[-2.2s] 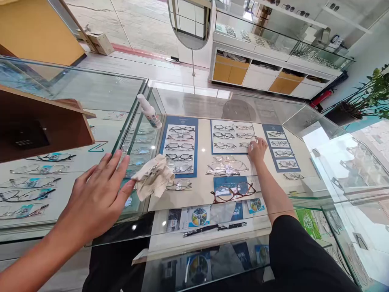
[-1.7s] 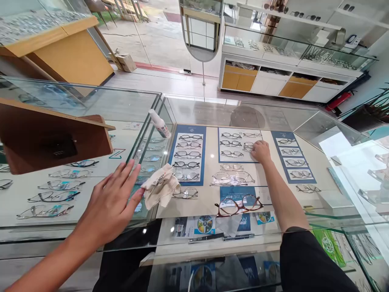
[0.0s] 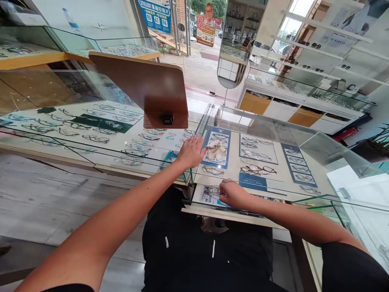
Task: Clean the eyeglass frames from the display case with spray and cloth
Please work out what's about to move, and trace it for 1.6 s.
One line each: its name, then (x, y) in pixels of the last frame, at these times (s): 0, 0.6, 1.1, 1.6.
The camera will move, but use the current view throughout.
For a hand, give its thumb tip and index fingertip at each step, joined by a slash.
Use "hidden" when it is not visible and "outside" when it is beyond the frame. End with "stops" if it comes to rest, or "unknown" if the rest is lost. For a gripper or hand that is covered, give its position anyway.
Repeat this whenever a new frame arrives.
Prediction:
thin metal-rimmed eyeglasses: (214, 192) (252, 141) (252, 143) (251, 145)
right hand: (222, 196)/(222, 197) (259, 148)/(259, 149) (259, 147)/(258, 147) (252, 155)/(254, 155)

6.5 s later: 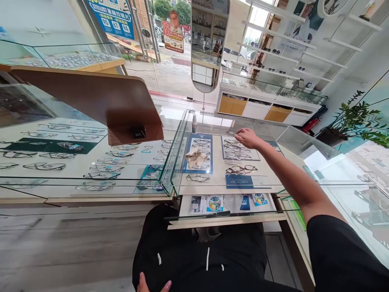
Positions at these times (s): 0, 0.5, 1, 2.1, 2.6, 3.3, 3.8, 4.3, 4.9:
tortoiseshell eyeglasses: (241, 170) (241, 170) (241, 170) (241, 170) (242, 163) (246, 156) (251, 152) (263, 151) (277, 152)
thin metal-rimmed eyeglasses: (233, 142) (232, 143) (237, 141) (237, 141) (237, 141) (237, 141) (237, 141) (250, 138) (265, 135)
clear pinkish eyeglasses: (238, 157) (238, 157) (238, 157) (238, 157) (238, 157) (245, 149) (250, 146) (261, 145) (274, 145)
right hand: (235, 135)/(235, 140) (235, 137)/(235, 140) (273, 161)/(272, 155) (294, 167)/(293, 163) stops

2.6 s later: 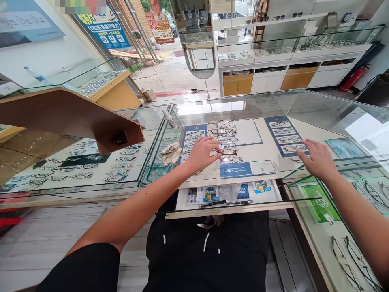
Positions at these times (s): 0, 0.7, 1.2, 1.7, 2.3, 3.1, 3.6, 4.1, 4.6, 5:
tortoiseshell eyeglasses: (226, 153) (226, 146) (227, 141) (239, 137) (245, 138) stops
thin metal-rimmed eyeglasses: (221, 128) (221, 128) (221, 128) (232, 121) (236, 116) stops
clear pinkish eyeglasses: (226, 140) (227, 136) (228, 133) (238, 130) (242, 130) stops
left hand: (221, 155)/(220, 156) (224, 148)/(222, 126) (228, 145)/(223, 126) (241, 138)/(236, 120) (218, 114)/(207, 108) (245, 143)/(239, 125) (243, 139)/(241, 139) (248, 138)/(243, 133) (252, 144)/(250, 139) (252, 190)/(251, 194)

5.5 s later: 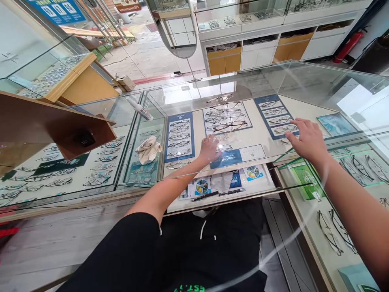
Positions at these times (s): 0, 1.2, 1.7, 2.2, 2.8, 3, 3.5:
dark-rimmed eyeglasses: (221, 148) hidden (237, 182) (209, 150) (197, 131) (198, 132) (191, 133)

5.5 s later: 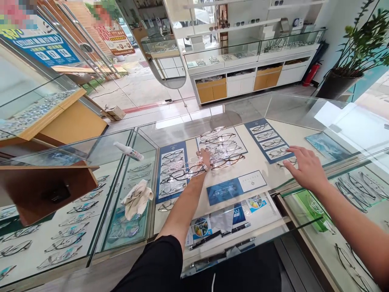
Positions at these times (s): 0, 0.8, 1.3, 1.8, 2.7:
black round eyeglasses: hidden (238, 209) (203, 167) (192, 148) (192, 152)

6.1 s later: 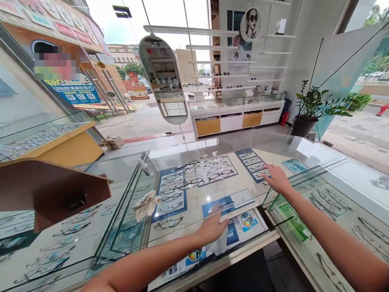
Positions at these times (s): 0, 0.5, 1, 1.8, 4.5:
black thin-framed eyeglasses: (229, 212) (216, 206) (191, 158) (181, 165) (181, 165)
left hand: (228, 219)/(226, 207) (212, 218)/(215, 210) (194, 161)/(190, 162) (143, 256)/(143, 264) outside
right hand: (263, 173)/(262, 168) (265, 173)/(265, 168) (265, 172)/(265, 167) (261, 176)/(258, 169) outside

